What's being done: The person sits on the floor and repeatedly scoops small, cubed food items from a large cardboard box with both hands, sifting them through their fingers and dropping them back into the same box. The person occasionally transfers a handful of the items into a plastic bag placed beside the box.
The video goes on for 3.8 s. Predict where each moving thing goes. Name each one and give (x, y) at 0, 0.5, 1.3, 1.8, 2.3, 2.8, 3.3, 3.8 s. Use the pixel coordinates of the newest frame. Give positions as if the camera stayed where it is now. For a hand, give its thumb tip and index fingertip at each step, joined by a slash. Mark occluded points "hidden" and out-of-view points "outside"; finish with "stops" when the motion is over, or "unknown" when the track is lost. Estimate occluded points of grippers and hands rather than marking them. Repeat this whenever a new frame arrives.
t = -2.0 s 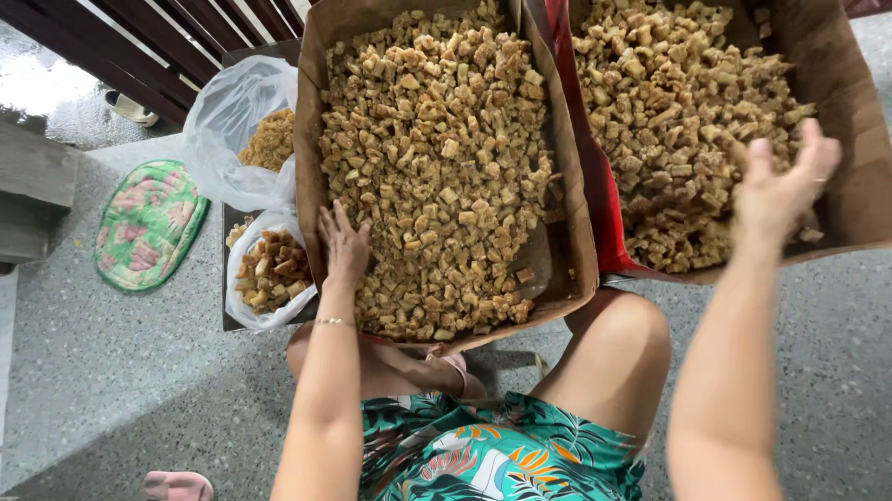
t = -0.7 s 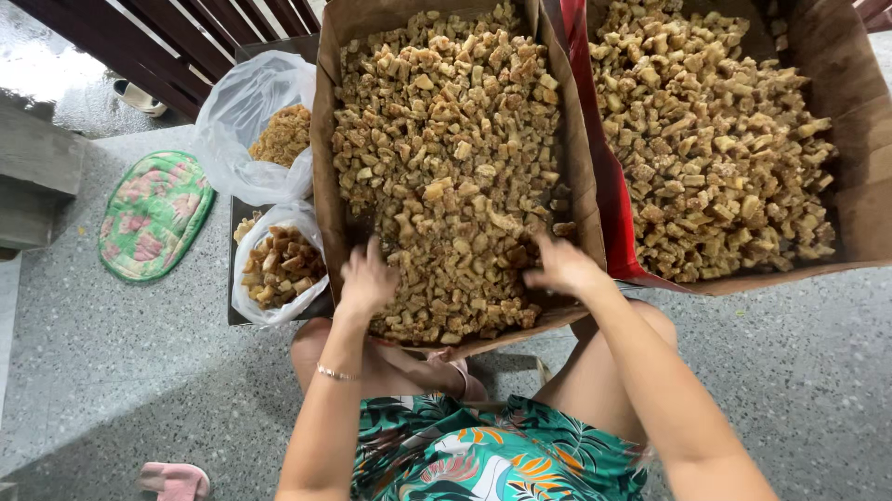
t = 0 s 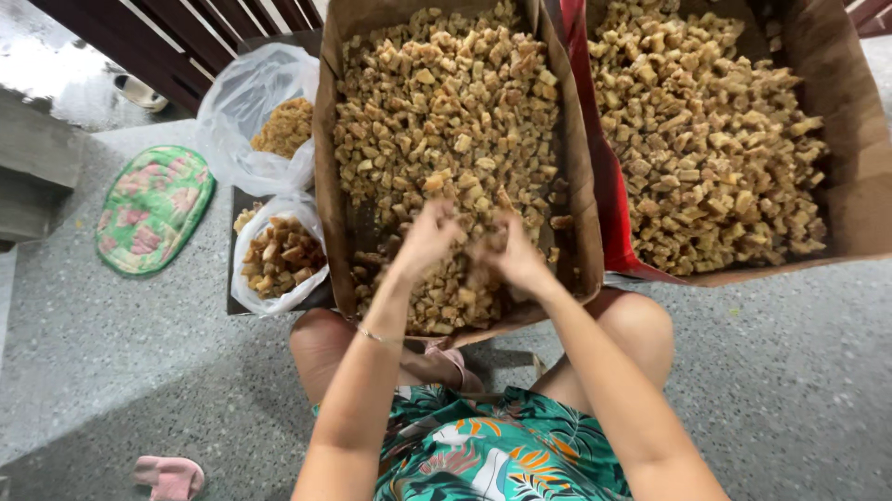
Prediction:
scoop of golden fried cubes: hidden (445, 297) (465, 196) (432, 306) (461, 195) hidden hidden hidden
left hand: (450, 232)/(439, 207) (399, 317)/(394, 252) (430, 229)/(416, 185) (434, 328)/(414, 284) (441, 224)/(419, 182) (434, 326)/(423, 310) (456, 213)/(461, 201) (474, 224)/(476, 193)
right hand: (476, 260)/(498, 219) (483, 332)/(497, 284) (467, 238)/(489, 200) (443, 326)/(444, 297) (479, 219)/(490, 187) (495, 314)/(504, 307) (517, 207)/(512, 193) (558, 193)/(522, 193)

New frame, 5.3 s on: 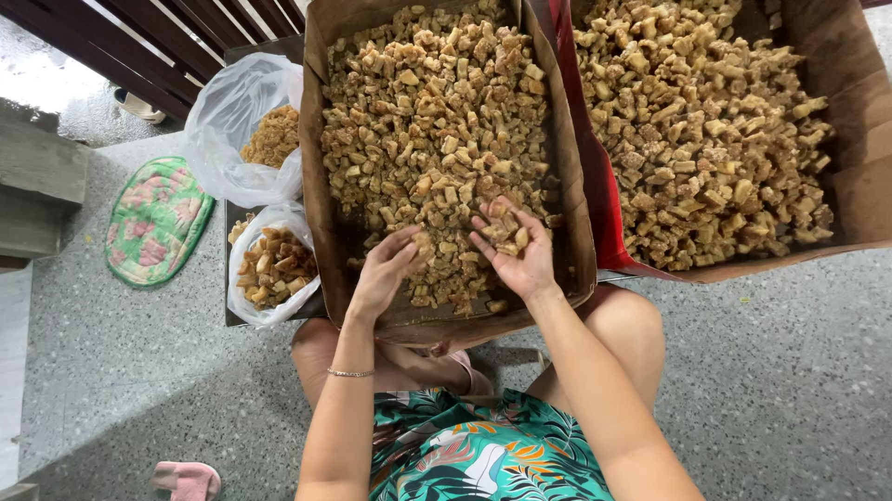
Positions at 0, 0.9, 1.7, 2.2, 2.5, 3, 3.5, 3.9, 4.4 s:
handful of golden fried cubes: (507, 234) (489, 239) (510, 233) (507, 234) (506, 234) (509, 232) (506, 234) (516, 232) (519, 233)
left hand: (415, 247)/(420, 226) (465, 226)/(476, 207) (377, 277)/(365, 238) (398, 270)/(383, 243) (402, 263)/(393, 246) (402, 250)/(394, 239) (495, 233)/(498, 210) (487, 213)/(491, 192) (479, 215)/(492, 204)
right hand: (522, 212)/(499, 197) (508, 221)/(483, 210) (543, 204)/(509, 208) (536, 206)/(506, 209) (537, 205)/(504, 206) (535, 208)/(503, 199) (538, 207)/(501, 199) (538, 211)/(506, 197) (545, 210)/(514, 200)

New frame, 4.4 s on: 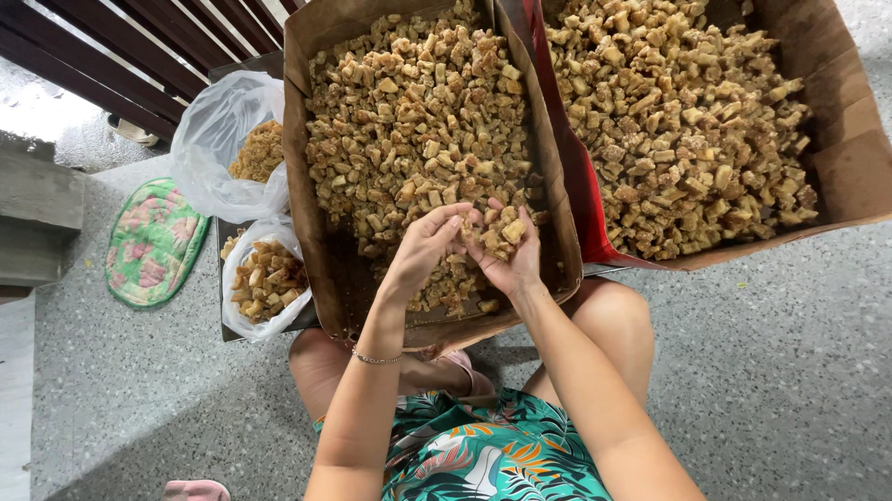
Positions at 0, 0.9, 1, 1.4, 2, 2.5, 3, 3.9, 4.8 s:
handful of golden fried cubes: (500, 232) (504, 229) (527, 219) (697, 155) hidden hidden hidden hidden hidden
handful of golden fried cubes: hidden hidden hidden hidden (517, 216) (467, 236) (470, 231) (486, 239) (482, 240)
left hand: (457, 218)/(470, 206) (459, 266)/(442, 227) (459, 266)/(441, 236) (455, 254)/(432, 225) (488, 234)/(490, 211) (463, 245)/(461, 218) (458, 241)/(462, 224) (431, 197)/(434, 194) (465, 244)/(462, 218)
right hand: (524, 208)/(493, 200) (534, 199)/(505, 195) (562, 190)/(533, 189) (747, 127)/(741, 120) (526, 203)/(523, 194) (477, 228)/(467, 226) (488, 221)/(473, 216) (502, 208)/(478, 213) (498, 211)/(472, 211)

